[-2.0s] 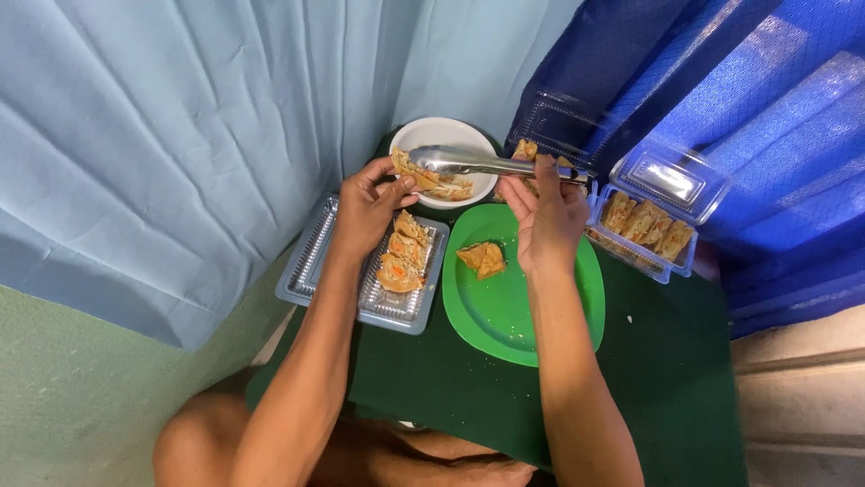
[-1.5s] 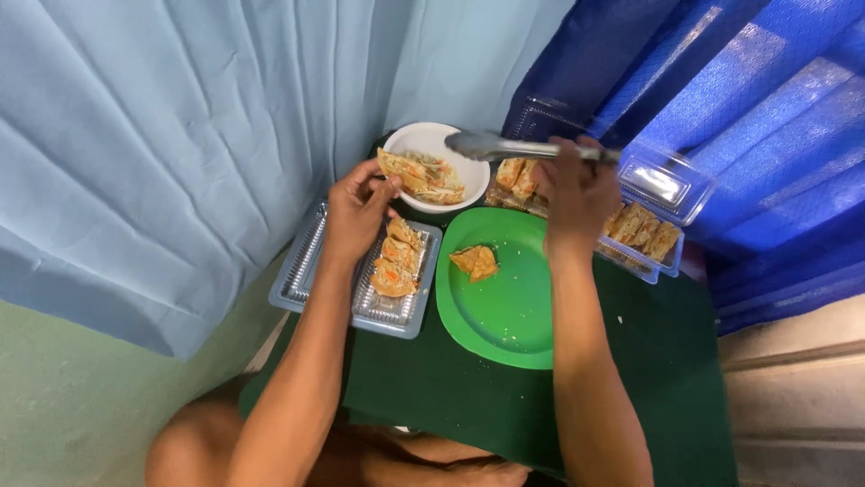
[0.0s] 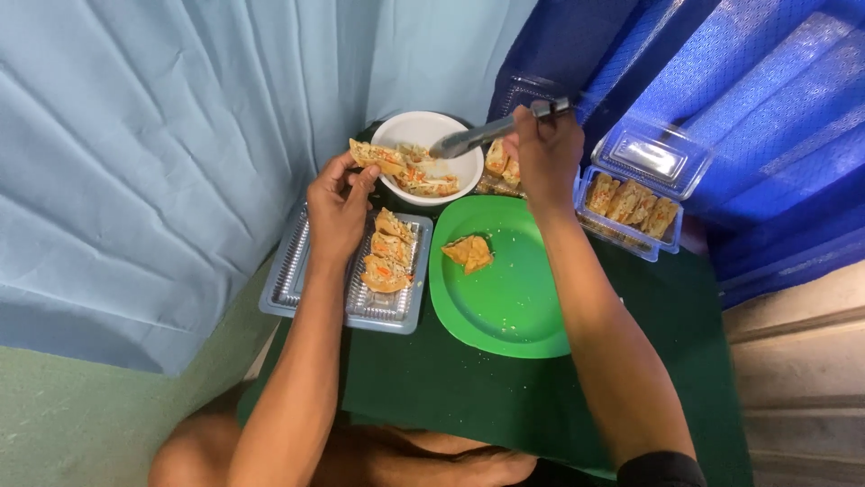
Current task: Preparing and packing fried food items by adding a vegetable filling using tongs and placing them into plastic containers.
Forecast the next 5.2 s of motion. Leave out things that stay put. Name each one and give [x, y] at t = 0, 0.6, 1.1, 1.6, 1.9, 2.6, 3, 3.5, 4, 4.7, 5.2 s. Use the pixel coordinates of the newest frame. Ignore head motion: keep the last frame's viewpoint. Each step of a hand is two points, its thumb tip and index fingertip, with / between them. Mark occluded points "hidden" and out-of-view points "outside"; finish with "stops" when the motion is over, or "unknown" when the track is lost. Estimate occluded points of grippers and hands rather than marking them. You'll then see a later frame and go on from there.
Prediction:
metal tongs: [497, 129] [501, 129] [464, 129] [480, 143] [463, 152] [482, 146] [475, 150] [479, 153] [502, 121] [483, 127] [471, 139]
right hand: [514, 106]/[524, 107] [532, 111]/[543, 112] [501, 112]/[508, 103] [486, 132]/[504, 111] [482, 137]/[494, 126] [495, 131]/[513, 119] [498, 131]/[508, 134] [499, 136]/[505, 144] [541, 104]/[545, 100] [520, 116]/[527, 98] [517, 123]/[514, 129]

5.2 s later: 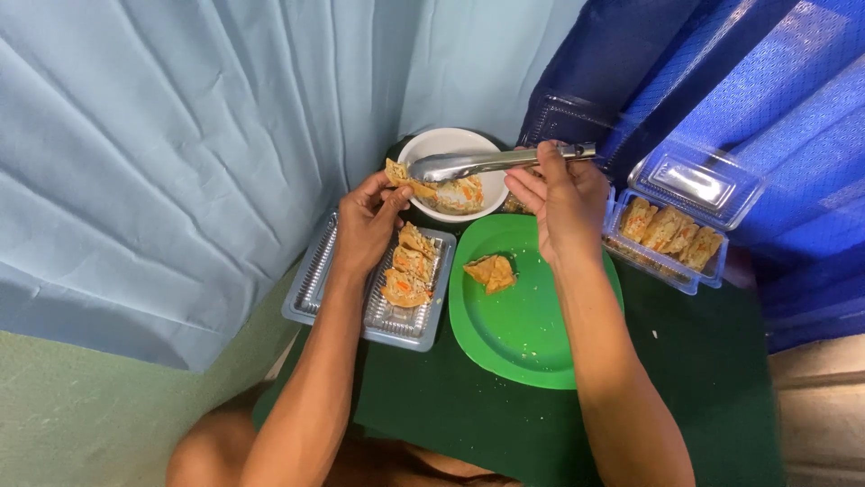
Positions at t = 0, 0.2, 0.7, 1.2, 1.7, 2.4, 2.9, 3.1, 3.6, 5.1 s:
metal tongs: [500, 160] [502, 162] [521, 143] [528, 158] [515, 173] [534, 146] [493, 162] [497, 157] [543, 151] [520, 146]
right hand: [548, 146]/[545, 151] [543, 148]/[542, 152] [571, 128]/[573, 112] [581, 139]/[578, 136] [565, 147]/[563, 160] [593, 127]/[591, 133] [541, 143]/[544, 146] [548, 135]/[549, 137] [581, 131]/[596, 129] [570, 133]/[579, 120]

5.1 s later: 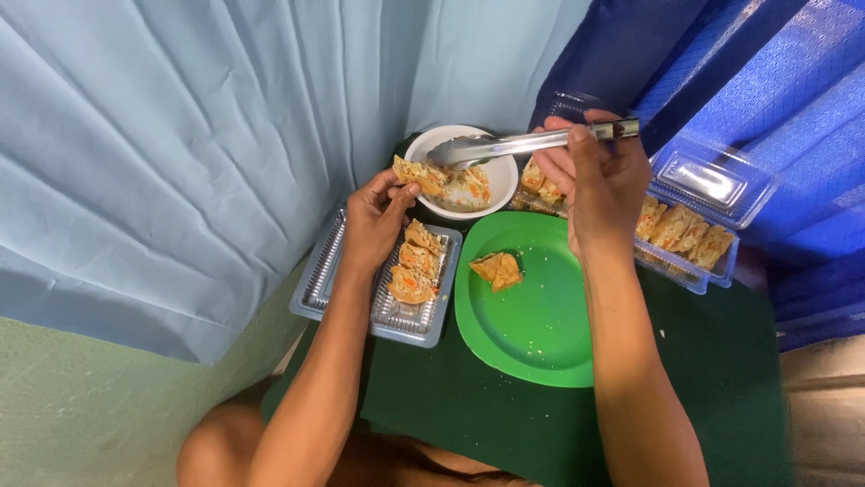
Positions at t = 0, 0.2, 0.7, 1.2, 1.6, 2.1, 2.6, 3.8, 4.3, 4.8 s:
metal tongs: [530, 142] [512, 155] [507, 156] [485, 171] [532, 152] [484, 168] [522, 185] [533, 177] [509, 186] [535, 175]
left hand: [417, 185]/[413, 174] [415, 185]/[412, 173] [415, 185]/[412, 171] [405, 181]/[399, 168] [404, 180]/[399, 167] [401, 180]/[396, 168] [405, 183]/[401, 171] [420, 191]/[416, 180] stops
right hand: [580, 129]/[590, 116] [568, 140]/[567, 147] [558, 140]/[559, 150] [493, 163]/[513, 144] [549, 140]/[576, 131] [490, 161]/[509, 145] [542, 178]/[560, 167] [589, 181]/[592, 184] [561, 177]/[562, 192] [593, 175]/[596, 185]

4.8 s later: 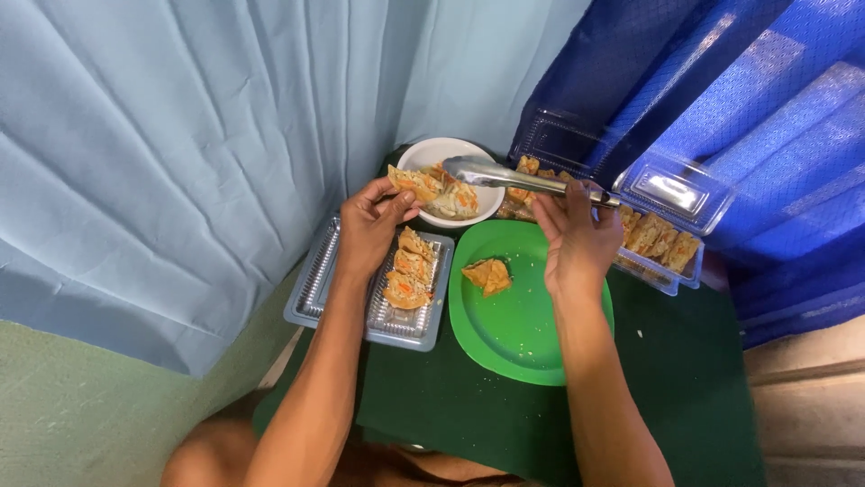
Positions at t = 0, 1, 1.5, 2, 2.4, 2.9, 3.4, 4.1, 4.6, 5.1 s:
metal tongs: [527, 183] [527, 188] [507, 190] [501, 189] [487, 195] [526, 181] [516, 187] [495, 193] [493, 196] [509, 187]
stuffed fried tofu piece: [414, 184] [414, 184] [420, 190] [426, 195] [425, 202] [425, 188] [422, 188] [419, 194] [425, 201] [428, 194]
left hand: [409, 194]/[407, 183] [413, 195]/[405, 180] [423, 201]/[414, 186] stops
right hand: [581, 182]/[584, 192] [574, 186]/[582, 185] [558, 185]/[554, 200] [552, 187]/[550, 203] [536, 186]/[538, 207] [562, 178]/[582, 176] [541, 193]/[570, 181] [545, 189]/[546, 205] [541, 188]/[544, 206] [566, 184]/[566, 201]

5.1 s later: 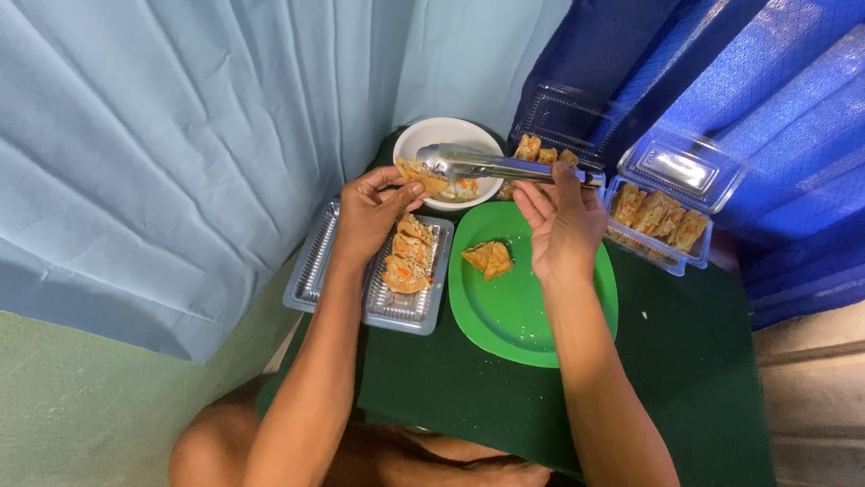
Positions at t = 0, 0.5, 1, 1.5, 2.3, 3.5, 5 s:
metal tongs: [506, 168] [507, 169] [511, 164] [512, 138] [465, 148] [511, 142] [530, 140]
stuffed fried tofu piece: [422, 177] [420, 180] [388, 154] [393, 155] [394, 159] [408, 169] [401, 162]
left hand: [420, 186]/[413, 176] [420, 188]/[414, 177] [388, 167]/[381, 156] [392, 168]/[384, 157] [395, 169]/[386, 160] [413, 182]/[403, 170] [408, 173]/[397, 163]
right hand: [565, 162]/[565, 180] [561, 162]/[565, 173] [533, 149]/[557, 145] [526, 134]/[552, 122] [472, 154]/[480, 125] [561, 132]/[571, 119] [555, 132]/[579, 120]

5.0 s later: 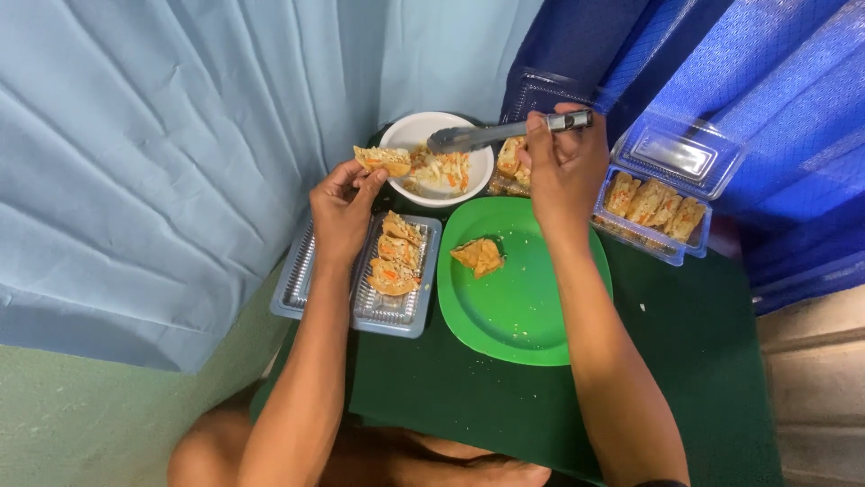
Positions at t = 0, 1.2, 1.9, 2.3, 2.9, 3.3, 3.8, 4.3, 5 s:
metal tongs: [508, 131] [521, 126] [502, 149] [507, 126] [502, 152] [472, 166] [506, 138] [486, 126] [485, 127]
right hand: [533, 122]/[558, 108] [544, 113]/[571, 106] [525, 128]/[542, 119] [559, 111]/[572, 102] [527, 129]/[552, 121] [504, 142]/[519, 148] [555, 119]/[567, 120] [538, 113]/[551, 108] [540, 110]/[558, 97]

